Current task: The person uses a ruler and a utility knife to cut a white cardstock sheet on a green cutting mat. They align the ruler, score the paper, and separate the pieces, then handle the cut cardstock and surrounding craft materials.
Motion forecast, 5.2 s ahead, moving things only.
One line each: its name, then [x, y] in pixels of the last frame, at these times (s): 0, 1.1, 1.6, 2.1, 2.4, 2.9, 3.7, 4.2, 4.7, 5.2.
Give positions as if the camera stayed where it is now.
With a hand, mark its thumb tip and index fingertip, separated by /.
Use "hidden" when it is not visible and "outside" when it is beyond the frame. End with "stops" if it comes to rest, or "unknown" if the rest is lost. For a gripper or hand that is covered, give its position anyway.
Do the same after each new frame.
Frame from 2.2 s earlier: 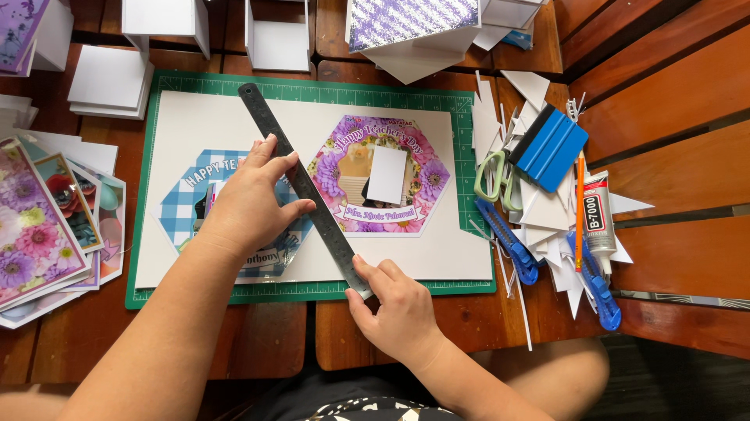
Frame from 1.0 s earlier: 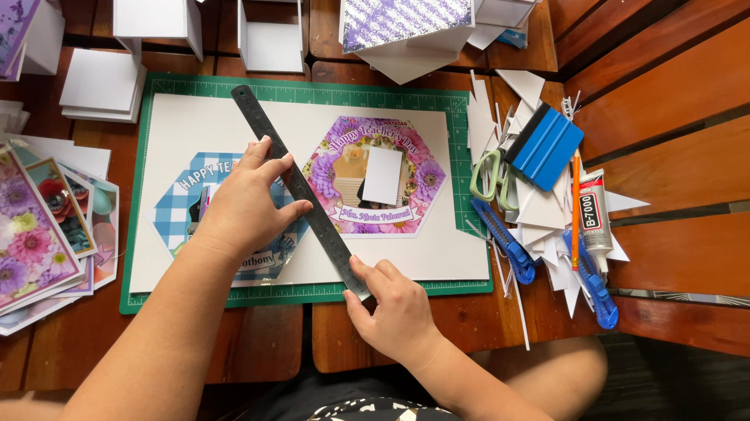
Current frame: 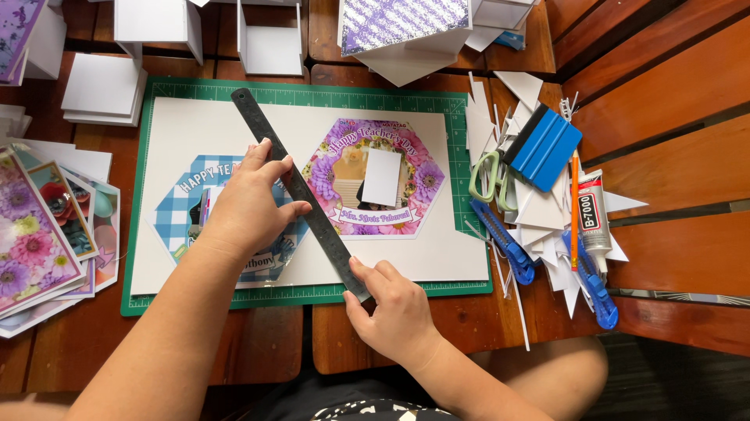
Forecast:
blue utility knife: [503, 241] [502, 239] [500, 240] [500, 248] [528, 239] [495, 237] [462, 241] [321, 197] [306, 199] [299, 201]
left hand: [310, 208]/[293, 162] [323, 237]/[285, 170] [327, 241]/[280, 159] unknown
right hand: [350, 295]/[352, 262] [498, 255]/[508, 242] [497, 254]/[512, 242] [495, 266]/[517, 261] [512, 259]/[524, 240] [489, 254]/[492, 213] [465, 244]/[452, 230] [333, 212]/[323, 177] [324, 211]/[314, 177] [314, 211]/[310, 181]

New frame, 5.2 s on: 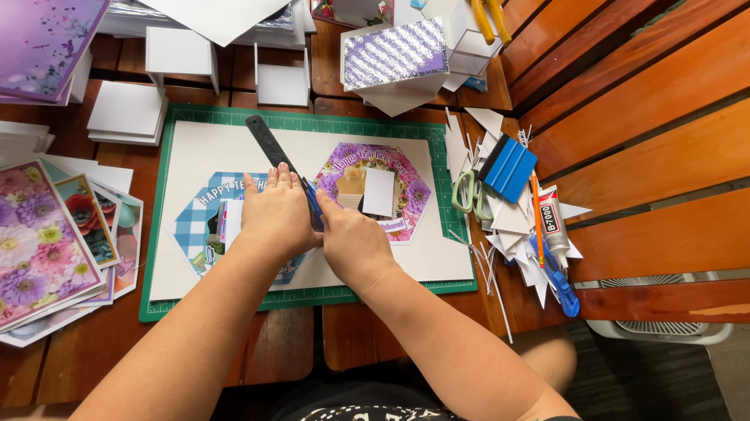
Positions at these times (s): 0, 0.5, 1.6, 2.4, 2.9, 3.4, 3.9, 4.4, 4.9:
blue utility knife: [315, 208] [316, 209] [318, 214] [325, 221] [329, 227] [339, 238] [347, 247] [352, 257] [357, 266]
right hand: [327, 218]/[321, 193] [328, 217]/[319, 196] [333, 230]/[325, 203] [340, 239]/[330, 211] [348, 247]/[335, 219] [357, 257]/[343, 229] [364, 266]/[349, 240] [371, 275]/[356, 249] [377, 290]/[360, 262]

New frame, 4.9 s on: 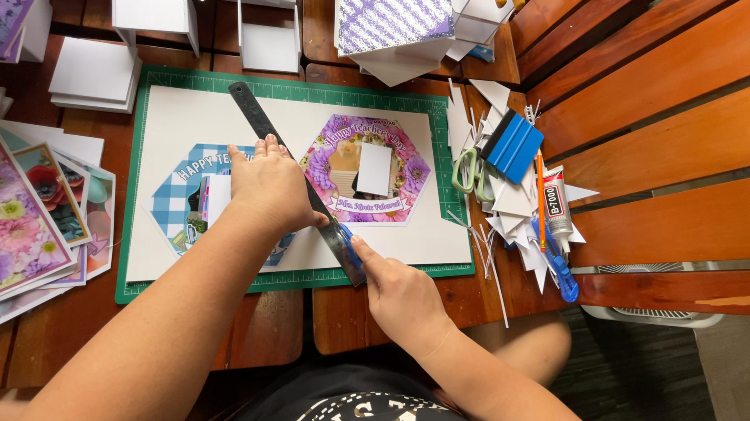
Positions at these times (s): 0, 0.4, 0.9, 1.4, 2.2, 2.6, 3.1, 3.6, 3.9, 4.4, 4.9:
blue utility knife: [352, 246] [356, 251] [371, 274] [375, 278] [395, 235] [315, 172] [311, 177] [307, 184] [308, 188] [315, 195] [321, 201]
right hand: [372, 272]/[354, 242] [379, 282]/[361, 246] [392, 307]/[378, 273] [397, 313]/[384, 278] [407, 260]/[395, 223] [326, 191]/[315, 159] [326, 195]/[316, 167] [318, 193]/[309, 170] [321, 198]/[312, 176] [330, 211]/[321, 186] [335, 218]/[325, 192]

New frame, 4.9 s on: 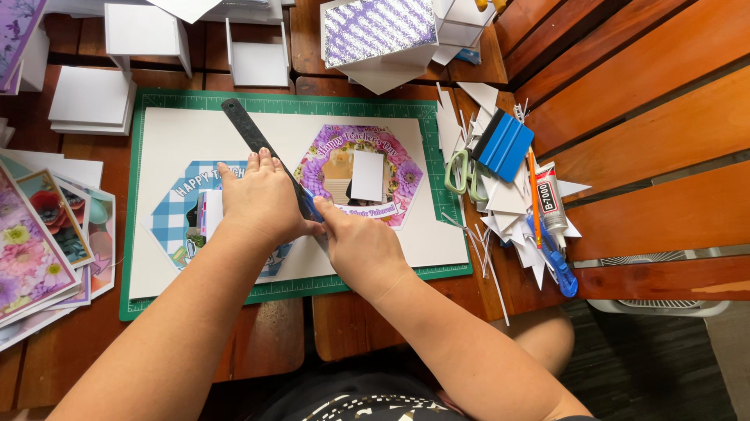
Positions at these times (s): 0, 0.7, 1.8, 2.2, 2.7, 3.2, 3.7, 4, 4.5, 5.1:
blue utility knife: [314, 210] [340, 244] [369, 280] [379, 292] [394, 301] [323, 197] [303, 190] [303, 188] [301, 193] [322, 186]
right hand: [328, 226]/[318, 202] [358, 263]/[345, 238] [391, 314]/[377, 283] [397, 324]/[386, 292] [410, 320]/[397, 286] [337, 221]/[327, 186] [319, 208]/[308, 179] [320, 209]/[309, 179] [318, 211]/[307, 180] [331, 206]/[324, 175]

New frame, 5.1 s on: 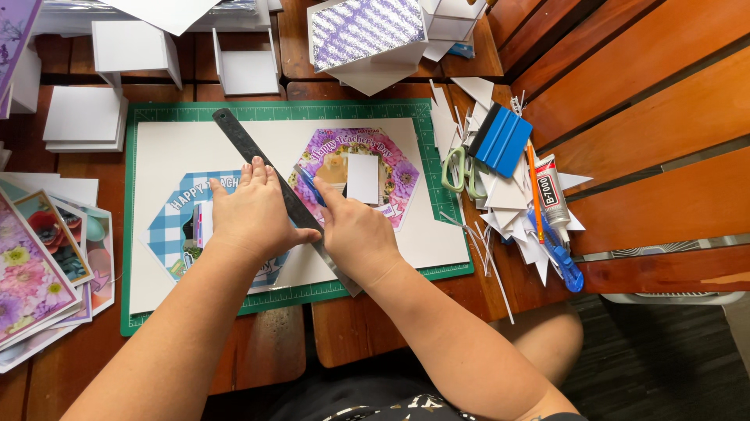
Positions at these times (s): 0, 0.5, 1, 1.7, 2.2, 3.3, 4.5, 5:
metal ruler: [288, 201] [289, 201] [289, 201] [287, 202] [289, 201] [290, 204] [358, 289] [375, 298]
blue utility knife: [315, 192] [309, 191] [301, 194] [292, 203] [304, 211] [391, 302] [413, 324] [435, 332]
left hand: [321, 232]/[270, 170] [319, 231]/[272, 170] [314, 233]/[270, 171] [302, 228]/[270, 169] [310, 230]/[272, 170] [323, 239]/[268, 165] [370, 339]/[346, 276] [331, 329]/[320, 279]
right hand: [325, 212]/[316, 181] [323, 213]/[313, 181] [317, 215]/[307, 183] [307, 213]/[297, 186] [318, 224]/[309, 201] [406, 323]/[392, 287] [408, 360]/[416, 322] [428, 369]/[424, 335]

